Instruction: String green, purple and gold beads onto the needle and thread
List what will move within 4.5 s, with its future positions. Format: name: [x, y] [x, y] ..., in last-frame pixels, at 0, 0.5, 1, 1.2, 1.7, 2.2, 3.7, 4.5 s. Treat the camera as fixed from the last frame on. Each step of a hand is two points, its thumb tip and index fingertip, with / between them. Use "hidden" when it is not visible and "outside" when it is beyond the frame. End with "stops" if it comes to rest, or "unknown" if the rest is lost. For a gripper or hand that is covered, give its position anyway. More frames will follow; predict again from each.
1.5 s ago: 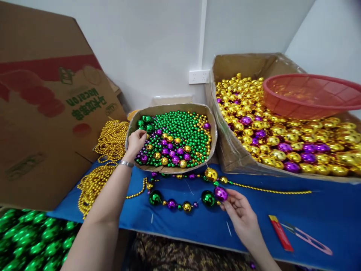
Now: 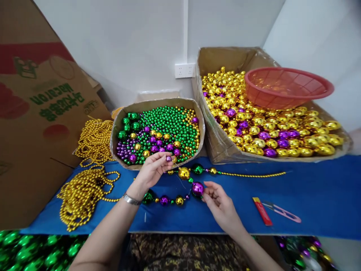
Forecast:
strand of green, purple and gold beads with needle and thread: [195, 190] [197, 192] [200, 192] [201, 193] [214, 197] [193, 193] [173, 195] [170, 197]
large gold bead: [184, 173] [185, 175] [189, 173] [206, 179] [213, 187] [220, 195] [204, 203] [209, 199]
small purple bead: [169, 159] [175, 161] [185, 169] [202, 173] hidden hidden [211, 203] [219, 198]
left hand: [167, 156]/[170, 154] [174, 159]/[175, 157] [185, 166]/[182, 161] [201, 173]/[200, 171] [222, 176]/[223, 177] [221, 202]/[220, 179] [150, 196]/[152, 181] [203, 204]/[198, 199]
right hand: [205, 193]/[204, 183] [207, 194]/[205, 185] [213, 194]/[211, 184] [220, 193]/[219, 184] [222, 189]/[216, 181] [225, 185]/[221, 182] [222, 193]/[216, 195] [240, 187]/[235, 189]

